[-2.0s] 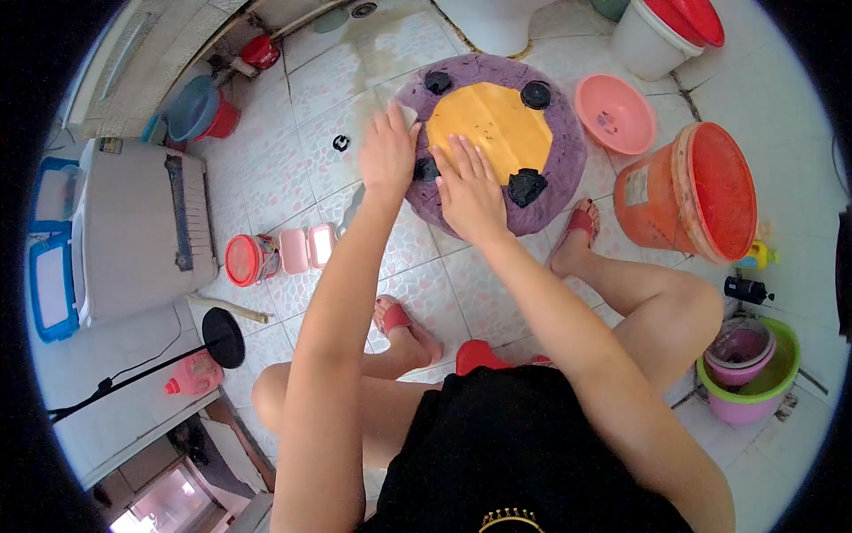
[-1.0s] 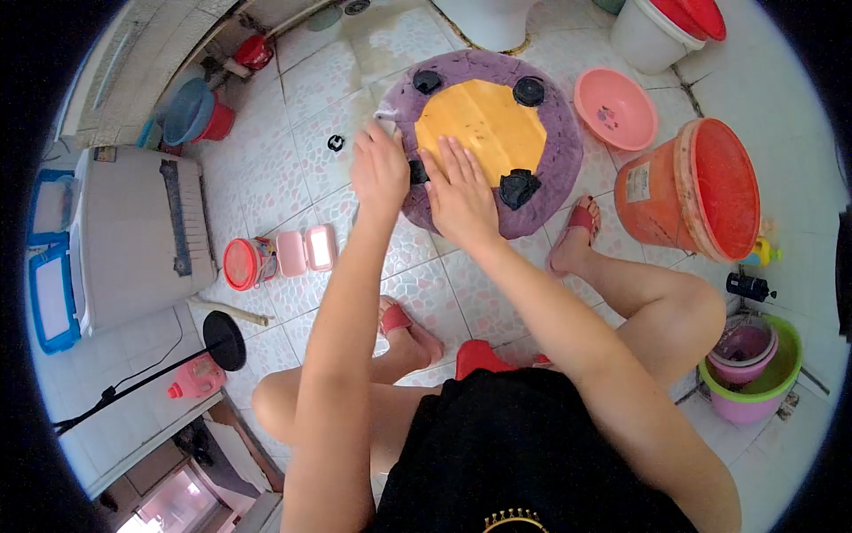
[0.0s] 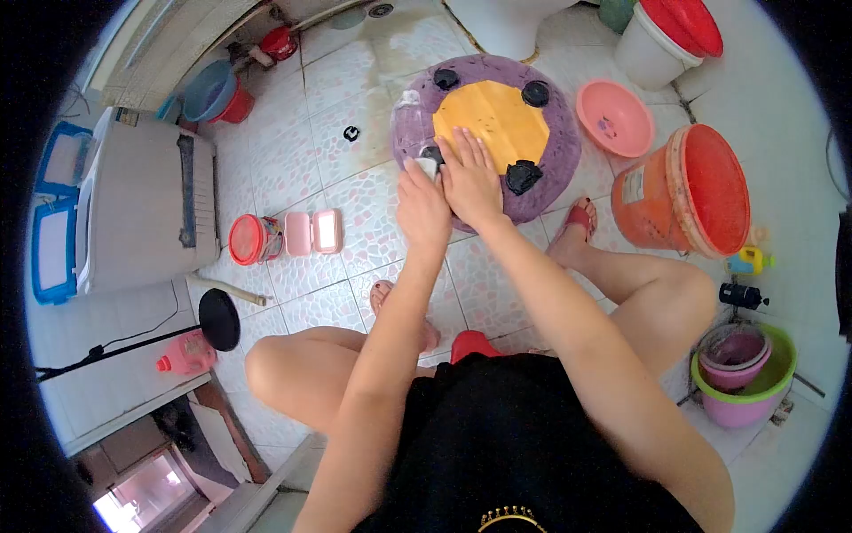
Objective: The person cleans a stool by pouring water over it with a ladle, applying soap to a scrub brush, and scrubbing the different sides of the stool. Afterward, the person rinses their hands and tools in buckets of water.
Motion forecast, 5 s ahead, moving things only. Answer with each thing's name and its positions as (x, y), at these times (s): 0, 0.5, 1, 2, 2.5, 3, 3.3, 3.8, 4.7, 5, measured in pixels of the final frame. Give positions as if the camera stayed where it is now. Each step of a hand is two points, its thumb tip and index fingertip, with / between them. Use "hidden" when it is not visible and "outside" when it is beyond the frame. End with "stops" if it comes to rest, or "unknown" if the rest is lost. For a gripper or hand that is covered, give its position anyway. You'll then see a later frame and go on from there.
purple plush round stool: (486, 141) (479, 149) (483, 146) (475, 143) (470, 143) (473, 142) (474, 144) (482, 142) (474, 132) (469, 134)
gray handled scrub brush: (425, 171) (414, 199) (475, 194) (427, 184) (466, 210) (387, 155) (442, 204) (533, 143) (470, 151) (438, 145)
left hand: (443, 173)/(409, 162) (428, 192)/(397, 193) (411, 187)/(400, 180) (396, 185)/(407, 168) (395, 184)/(406, 163) (393, 188)/(423, 165) (388, 183)/(408, 164) (475, 176)/(414, 173) (386, 130)/(389, 132) (427, 170)/(395, 163)
right hand: (444, 168)/(442, 137) (457, 242)/(458, 196) (487, 222)/(487, 176) (442, 209)/(427, 177) (484, 240)/(462, 212) (398, 176)/(381, 150) (461, 231)/(443, 196) (534, 167)/(543, 141) (466, 176)/(490, 147) (445, 168)/(441, 124)

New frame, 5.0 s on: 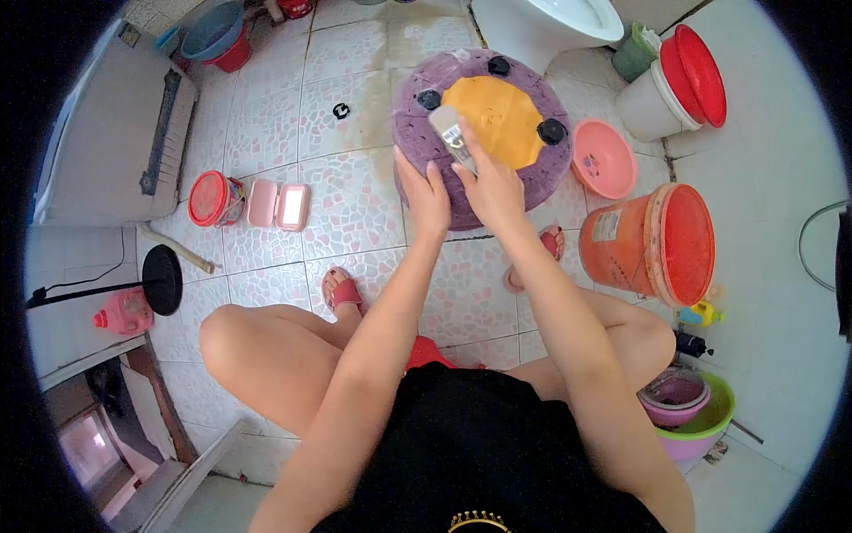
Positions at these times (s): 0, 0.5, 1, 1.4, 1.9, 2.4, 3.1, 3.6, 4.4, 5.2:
purple plush round stool: (482, 139) (469, 129) (467, 130) (468, 134) (465, 130) (466, 136) (453, 141) (438, 144) (444, 144) (446, 140)
gray handled scrub brush: (455, 141) (455, 178) (409, 104) (454, 194) (405, 125) (419, 160) (389, 132) (421, 179) (391, 129) (447, 204)
left hand: (430, 164)/(397, 148) (426, 166)/(395, 149) (424, 164)/(394, 148) (414, 167)/(394, 148) (412, 165)/(395, 146) (391, 167)/(398, 146) (404, 167)/(422, 150) (375, 168)/(396, 148) (381, 167)/(404, 149) (379, 162)/(396, 144)
right hand: (455, 166)/(466, 121) (467, 213)/(456, 177) (414, 126)/(408, 100) (464, 228)/(455, 191) (413, 150)/(406, 122) (431, 193)/(420, 157) (388, 163)/(375, 133) (435, 215)/(409, 178) (386, 143)/(381, 118) (461, 240)/(439, 208)

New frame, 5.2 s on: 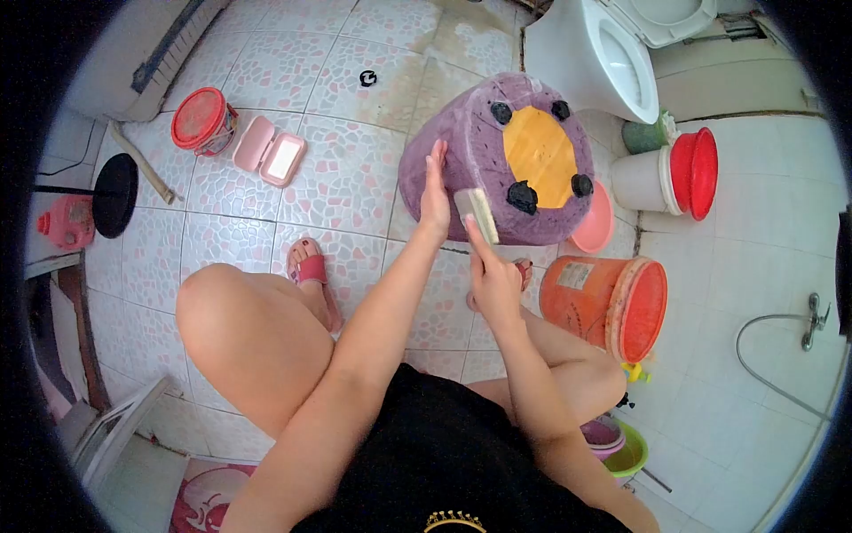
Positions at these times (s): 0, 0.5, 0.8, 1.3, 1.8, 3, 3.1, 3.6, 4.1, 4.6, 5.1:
purple plush round stool: (498, 160) (493, 157) (495, 158) (498, 158) (497, 157) (508, 157) (511, 159) (523, 158) (525, 151) (534, 156) (539, 173)
gray handled scrub brush: (478, 221) (453, 114) (464, 169) (478, 209) (466, 109) (481, 112) (482, 104) (537, 135) (534, 130) (525, 135) (530, 146)
left hand: (429, 154)/(441, 141) (433, 155)/(444, 142) (430, 155)/(447, 146) (433, 154)/(444, 140) (455, 159)/(449, 137) (471, 163)/(448, 132) (490, 180)/(446, 135) (487, 165)/(449, 121) (478, 105)/(455, 104) (468, 103)/(454, 103) (499, 210)/(451, 178)
right hand: (478, 259)/(471, 223) (451, 117)/(449, 90) (461, 198)/(461, 159) (474, 236)/(479, 200) (455, 112)/(465, 83) (473, 132)/(483, 107) (477, 122)/(487, 97) (519, 162)/(550, 125) (517, 162)/(547, 124) (511, 165)/(536, 127) (519, 179)/(543, 134)

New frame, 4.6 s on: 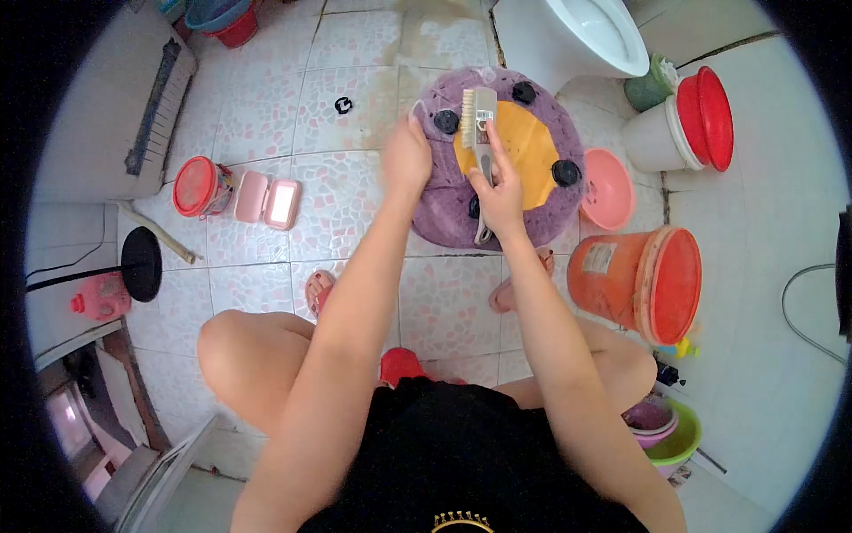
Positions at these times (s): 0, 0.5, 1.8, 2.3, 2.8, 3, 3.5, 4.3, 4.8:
purple plush round stool: (494, 157) (492, 158) (468, 141) (475, 143) (475, 143) (474, 144) (472, 152) stops
gray handled scrub brush: (481, 136) (486, 147) (495, 204) (460, 212) (403, 150) (444, 193) (467, 207) (422, 201) (430, 213)
left hand: (415, 119)/(408, 119) (475, 220)/(422, 197) (409, 143)/(404, 117) (387, 148)/(387, 125) (368, 152)/(390, 130) (370, 150)/(388, 125) (394, 163)/(392, 138) (402, 189)/(386, 163) (378, 167)/(384, 164)
right hand: (473, 172)/(491, 124) (484, 186)/(498, 130) (514, 250)/(522, 219) (492, 256)/(473, 224) (424, 185)/(411, 156) (469, 237)/(452, 205) (493, 232)/(473, 208) (443, 248)/(444, 206) (444, 258)/(443, 217)

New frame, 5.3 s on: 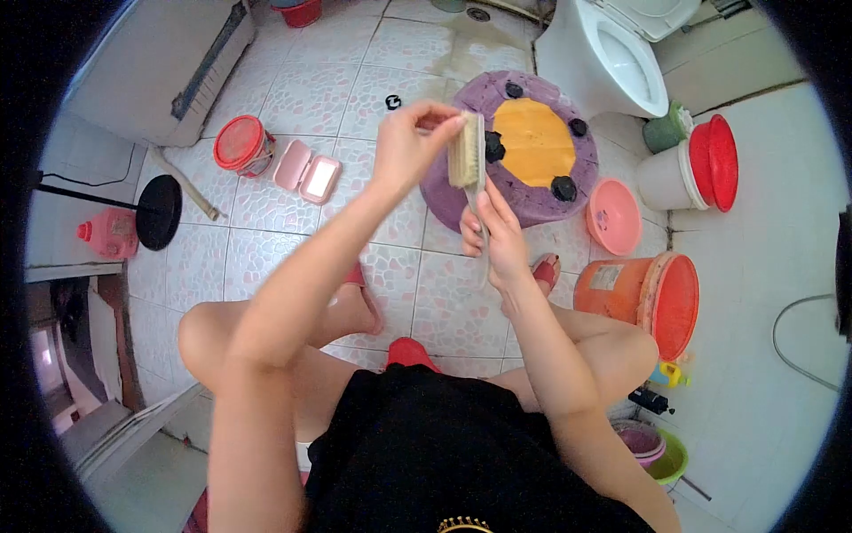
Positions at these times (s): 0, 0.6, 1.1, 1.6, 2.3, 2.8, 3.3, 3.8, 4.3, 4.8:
gray handled scrub brush: (470, 165) (399, 164) (408, 192) (398, 192) (351, 172) (359, 147) (386, 155) (402, 161) (363, 172) (362, 179)
left hand: (458, 120)/(453, 115) (350, 135)/(350, 139) (376, 181)/(379, 155) (376, 199)/(376, 174) (327, 196)/(314, 179) (338, 207)/(338, 196) (347, 207)/(350, 195) (353, 207)/(355, 195) (355, 169)/(341, 168) (336, 167)/(337, 176)
right hand: (482, 195)/(475, 171) (404, 172)/(404, 169) (410, 202)/(414, 200) (402, 204)/(407, 197) (362, 176)/(352, 177) (367, 169)/(366, 148) (393, 171)/(395, 150) (402, 177)/(410, 161) (377, 180)/(368, 187) (375, 185)/(367, 193)

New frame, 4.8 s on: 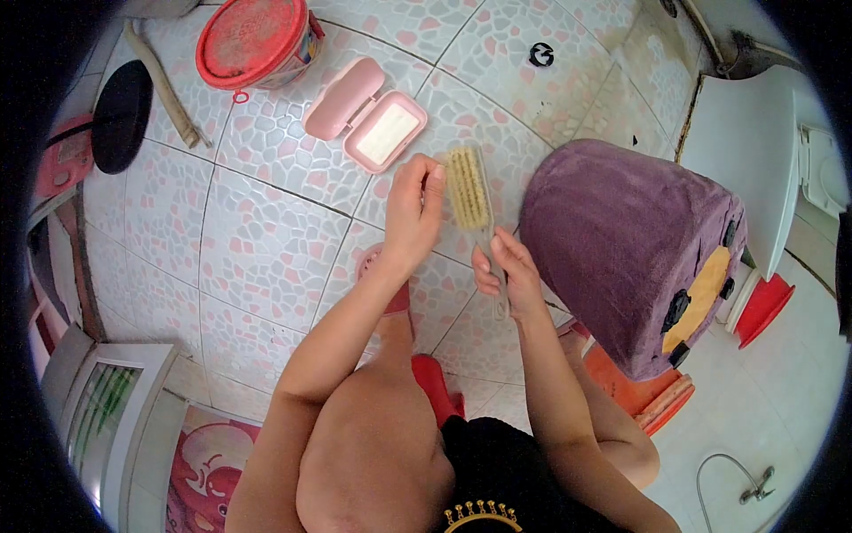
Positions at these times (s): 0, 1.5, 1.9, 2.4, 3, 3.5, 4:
gray handled scrub brush: (474, 203) (388, 155) (411, 133) (385, 158) (433, 132) (388, 167) (449, 127)
left hand: (442, 170)/(435, 182) (382, 174)/(348, 130) (389, 170)/(350, 130) (380, 174)/(351, 127) (389, 167)/(350, 128) (383, 175)/(350, 130) (391, 167)/(348, 129)
right hand: (497, 236)/(472, 228) (420, 208)/(407, 168) (449, 178)/(431, 144) (415, 212)/(403, 169) (466, 172)/(449, 138) (414, 201)/(406, 176) (485, 171)/(467, 137)

